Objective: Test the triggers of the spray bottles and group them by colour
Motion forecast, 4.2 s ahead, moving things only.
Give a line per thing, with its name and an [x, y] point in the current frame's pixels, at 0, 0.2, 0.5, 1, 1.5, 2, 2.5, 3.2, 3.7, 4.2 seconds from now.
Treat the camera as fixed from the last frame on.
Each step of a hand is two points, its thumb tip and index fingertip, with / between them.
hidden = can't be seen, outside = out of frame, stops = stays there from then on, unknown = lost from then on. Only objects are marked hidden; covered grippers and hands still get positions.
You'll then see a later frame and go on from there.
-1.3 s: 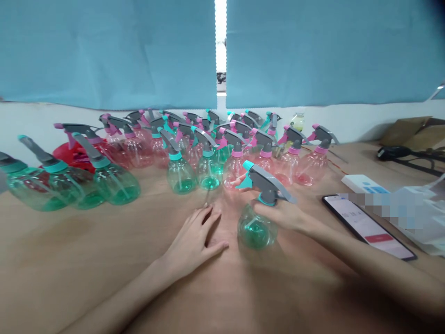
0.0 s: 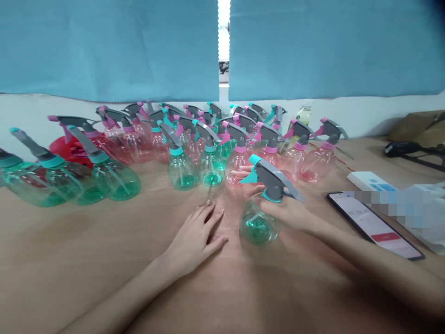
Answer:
right hand: [257, 201]/[248, 198] [257, 201]/[247, 198] [257, 202]/[252, 201] [256, 202]/[251, 199] [258, 202]/[254, 202] [259, 201]/[250, 196] [259, 201]/[251, 195] [256, 202]/[240, 193] [256, 201]/[248, 198] [248, 199]/[253, 200]

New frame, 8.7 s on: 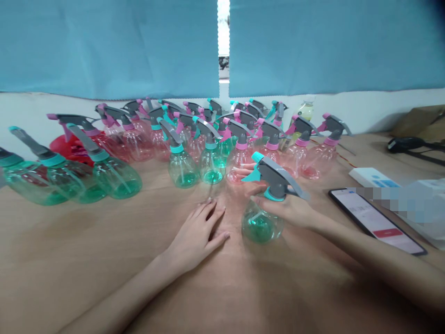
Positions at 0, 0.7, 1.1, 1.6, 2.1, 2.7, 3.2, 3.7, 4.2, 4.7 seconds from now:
right hand: [256, 199]/[249, 199] [258, 198]/[255, 196] [257, 201]/[251, 188] [256, 199]/[237, 178] [254, 195]/[250, 197] [253, 197]/[241, 188] [254, 197]/[252, 194] [253, 198]/[241, 186] [255, 197]/[251, 194] [258, 199]/[253, 192]

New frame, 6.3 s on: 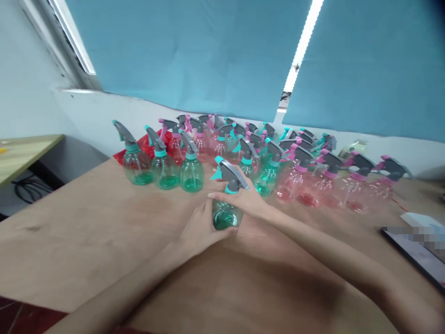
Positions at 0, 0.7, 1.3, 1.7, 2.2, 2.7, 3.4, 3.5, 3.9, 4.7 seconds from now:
green spray bottle with grey and teal head: [229, 199] [216, 179] [217, 172] [218, 166] stops
green spray bottle with grey and teal head: [246, 165] [246, 165] [246, 165] [246, 165] [242, 172] [254, 194] [335, 238] [339, 238] [346, 239] [354, 227]
left hand: [235, 226]/[222, 194] [205, 206]/[205, 199] [210, 212]/[211, 207] [210, 210]/[212, 206] [214, 209]/[215, 205] [245, 222]/[234, 196] [336, 275]/[319, 218] [342, 278]/[324, 219] [330, 273]/[322, 222] [286, 234]/[289, 212]
right hand: [214, 197]/[219, 170] [209, 176]/[219, 172] [210, 168]/[216, 160] [241, 179]/[242, 173] [233, 174]/[246, 164] [247, 202]/[255, 187] [345, 238]/[330, 204] [345, 235]/[332, 204] [350, 225]/[339, 192] [347, 218]/[342, 206]

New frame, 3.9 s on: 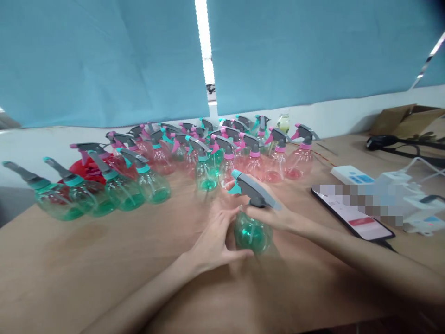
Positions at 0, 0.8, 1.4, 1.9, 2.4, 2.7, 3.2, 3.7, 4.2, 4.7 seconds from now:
green spray bottle with grey and teal head: [253, 221] [245, 204] [243, 203] [244, 204] stops
left hand: [251, 255]/[244, 209] [223, 229]/[223, 207] [222, 229]/[222, 209] stops
right hand: [247, 209]/[228, 183] [248, 202]/[240, 193] [246, 200]/[231, 188] [245, 201]/[231, 184] [247, 200]/[230, 183] [244, 199]/[238, 194] [242, 200]/[240, 197] [246, 204]/[233, 190] [248, 203]/[239, 196] [249, 202]/[241, 195]

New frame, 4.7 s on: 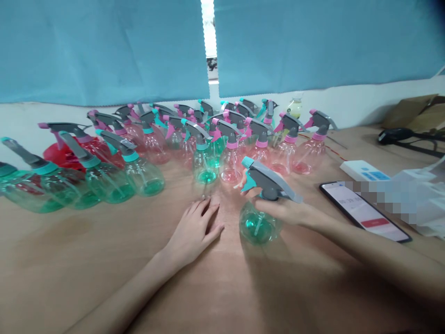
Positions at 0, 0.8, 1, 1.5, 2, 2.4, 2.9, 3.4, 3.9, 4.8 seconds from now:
right hand: [256, 201]/[248, 193] [252, 200]/[233, 180] [253, 200]/[239, 189] [251, 201]/[231, 174] [253, 202]/[231, 178] [252, 202]/[232, 176] [253, 202]/[234, 181] [253, 202]/[237, 186] [254, 201]/[248, 192] [248, 196]/[242, 175]

